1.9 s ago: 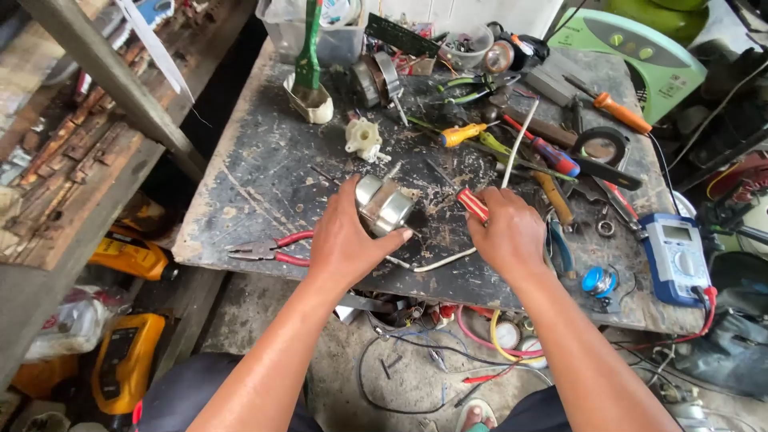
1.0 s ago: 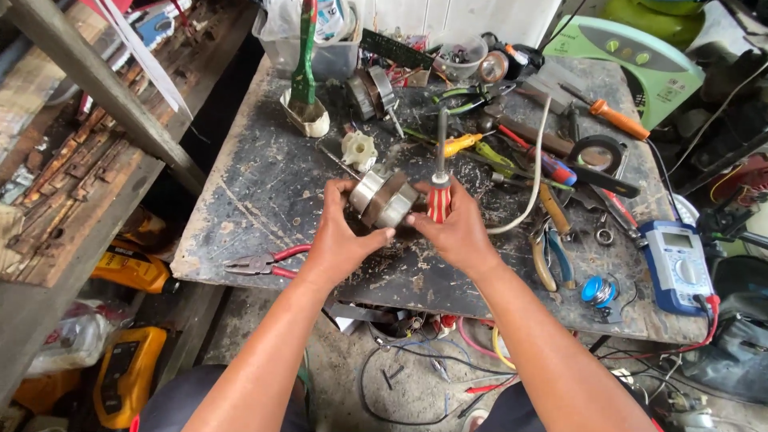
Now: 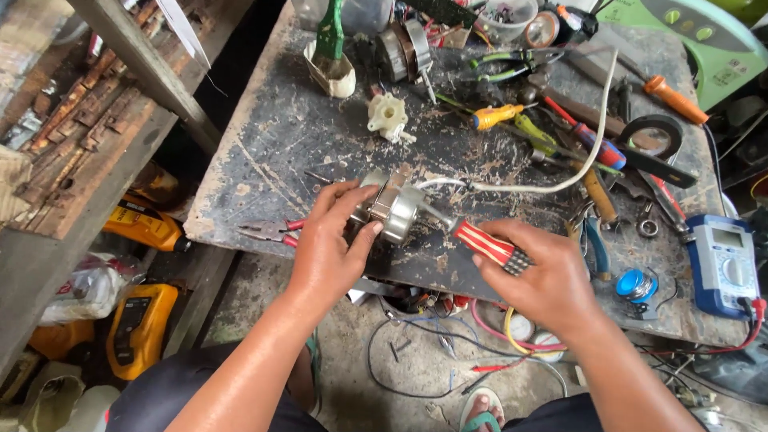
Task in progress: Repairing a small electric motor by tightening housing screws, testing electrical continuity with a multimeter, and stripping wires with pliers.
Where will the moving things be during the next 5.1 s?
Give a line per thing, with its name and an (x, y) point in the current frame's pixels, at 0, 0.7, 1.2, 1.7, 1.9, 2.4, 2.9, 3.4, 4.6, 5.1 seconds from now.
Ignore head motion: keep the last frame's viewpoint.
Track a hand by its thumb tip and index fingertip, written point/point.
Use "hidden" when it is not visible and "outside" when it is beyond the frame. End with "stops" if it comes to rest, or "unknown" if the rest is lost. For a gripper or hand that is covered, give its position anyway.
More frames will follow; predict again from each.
screwdriver with red and white striped handle: (482, 242) (492, 270) (491, 273) (493, 273) (489, 273) (483, 271) (486, 259) (490, 265) (531, 225) (508, 199)
left hand: (377, 229)/(377, 190) (366, 223)/(369, 215) (367, 222)/(370, 216) (368, 223)/(371, 216) (368, 222)/(369, 215) (358, 223)/(370, 217) (356, 219)/(369, 215) (358, 225)/(373, 210) (417, 231)/(373, 175) (413, 236)/(373, 167)
right hand: (479, 258)/(476, 229) (495, 284)/(486, 260) (491, 286)/(482, 266) (497, 284)/(487, 265) (494, 286)/(483, 267) (495, 283)/(483, 269) (493, 268)/(496, 255) (482, 280)/(501, 265) (523, 235)/(537, 215) (428, 233)/(424, 237)

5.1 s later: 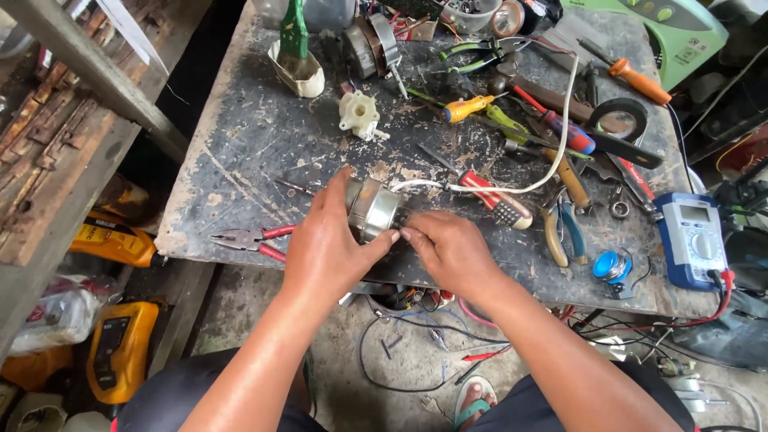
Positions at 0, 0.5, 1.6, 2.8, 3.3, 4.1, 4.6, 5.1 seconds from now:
small silver electric motor: (370, 209) (373, 210) (344, 138) (366, 140) (371, 139) (381, 142) (392, 150) (397, 148)
screwdriver with red and white striped handle: (484, 191) (484, 191) (484, 189) (488, 190) (552, 181) (515, 158) (475, 140) (500, 153)
white motor cable with colored wire ends: (552, 172) (552, 172) outside outside outside outside outside outside
left hand: (391, 237)/(345, 170) (393, 238)/(352, 169) (309, 128)/(332, 139) (377, 163)/(335, 137) (391, 171)/(328, 133) (393, 178)/(340, 133) (404, 180)/(359, 135) (390, 176)/(359, 130)
right hand: (407, 232)/(404, 235) (407, 231)/(405, 243) (486, 204)/(502, 194) (467, 204)/(471, 186) (519, 198)/(527, 172) (474, 172)/(484, 161) (433, 141)/(436, 147) (443, 163)/(468, 141)

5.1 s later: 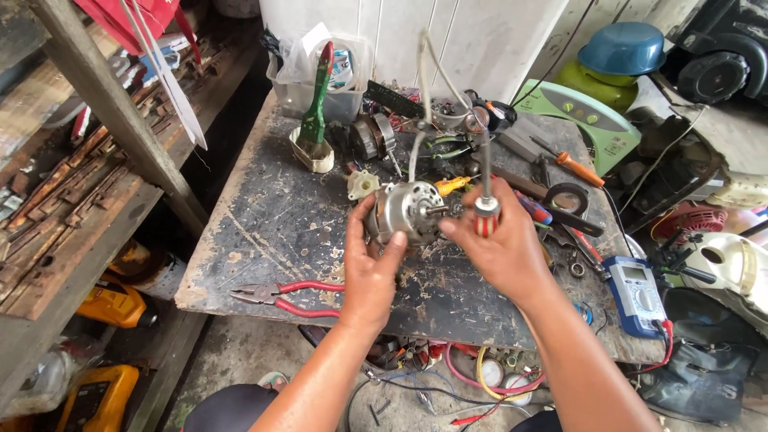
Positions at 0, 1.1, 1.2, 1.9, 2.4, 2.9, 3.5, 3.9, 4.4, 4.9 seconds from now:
small silver electric motor: (406, 214) (405, 217) (398, 215) (385, 213) (403, 224) (410, 227) (408, 226) (410, 227) (414, 227) (403, 226)
screwdriver with red and white striped handle: (486, 220) (457, 297) (446, 286) (495, 252) hidden hidden hidden hidden hidden (468, 246)
white motor cable with colored wire ends: (424, 60) (389, 104) (388, 97) (379, 99) (415, 112) (388, 129) (379, 133) (377, 139) (370, 148) (356, 174)
left hand: (401, 235)/(374, 199) (393, 236)/(368, 197) (389, 236)/(365, 198) (384, 231)/(350, 195) (403, 240)/(371, 199) (405, 240)/(374, 202) (399, 238)/(369, 198) (394, 236)/(366, 195) (395, 237)/(370, 199) (369, 229)/(367, 213)
right hand: (444, 226)/(461, 210) (444, 311)/(440, 300) (436, 297)/(442, 278) (483, 262)/(490, 264) (456, 226)/(447, 244) (449, 232)/(445, 232) (446, 233)/(445, 238) (445, 230)/(453, 245) (445, 231)/(461, 244) (467, 258)/(475, 239)

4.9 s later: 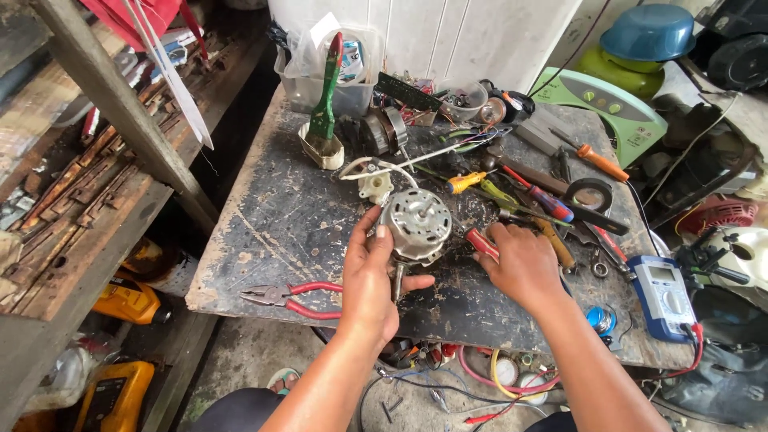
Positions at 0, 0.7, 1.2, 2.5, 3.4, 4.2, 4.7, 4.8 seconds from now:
small silver electric motor: (415, 226) (403, 227) (396, 219) (394, 223) (398, 222) (464, 295) (395, 226) (394, 225)
white motor cable with colored wire ends: (366, 172) (377, 171) (411, 151) (420, 150) (425, 151) (463, 196) (543, 205) (534, 226)
left hand: (380, 229)/(378, 212) (349, 220)/(410, 222) (341, 199)/(409, 209) (342, 199)/(406, 213) (345, 201)/(408, 216) (469, 345)/(451, 258) (416, 255)/(379, 203) (413, 254)/(376, 202)
right hand: (481, 257)/(489, 237) (473, 242)/(463, 258) (476, 241)/(475, 236) (470, 244)/(470, 245) (467, 245)/(467, 247) (453, 184)/(432, 156) (573, 191)/(552, 175) (541, 216)/(544, 213)

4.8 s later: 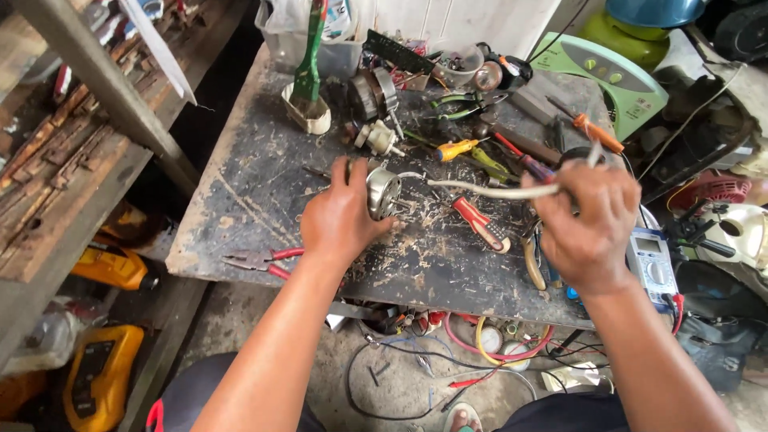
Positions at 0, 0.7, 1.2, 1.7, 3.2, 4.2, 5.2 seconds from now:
small silver electric motor: (379, 192) (374, 203) (366, 201) (366, 201) (367, 197) (371, 196) (364, 186)
white motor cable with colored wire ends: (522, 193) (494, 271) (507, 256) (515, 244) (517, 218) (517, 218) (541, 171)
left hand: (399, 223)/(362, 168) (383, 243)/(354, 168) (336, 235)/(301, 184) (276, 199)/(256, 169) (376, 231)/(346, 175) (381, 229)/(346, 175) (378, 209)/(335, 169)
right hand: (529, 183)/(533, 180) (504, 295)/(491, 286) (513, 280)/(502, 276) (491, 264)/(494, 256) (408, 229)/(403, 239) (407, 215)/(399, 219) (584, 157)/(589, 144)

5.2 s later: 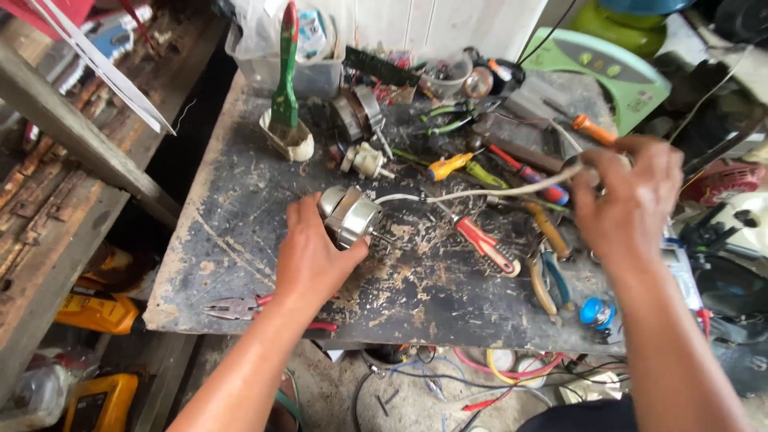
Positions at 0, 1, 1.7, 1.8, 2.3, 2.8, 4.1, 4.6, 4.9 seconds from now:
white motor cable with colored wire ends: (540, 185) (411, 236) (400, 396) (411, 387) (411, 384) (493, 325) (493, 311) (485, 286) (484, 284)
left hand: (366, 239)/(318, 198) (358, 246)/(377, 181) (382, 285)/(397, 313) (402, 314)/(406, 337) (389, 334)/(398, 352) (404, 314)/(409, 305) (395, 293)/(408, 290) (404, 307)/(423, 286) (405, 300)/(417, 290)
right hand: (585, 168)/(590, 153) (467, 293)/(443, 295) (436, 314)/(421, 299) (442, 313)/(422, 292) (422, 309)/(419, 310) (400, 321)/(396, 325) (384, 347)/(400, 357) (418, 307)/(419, 276) (418, 314)/(415, 298)

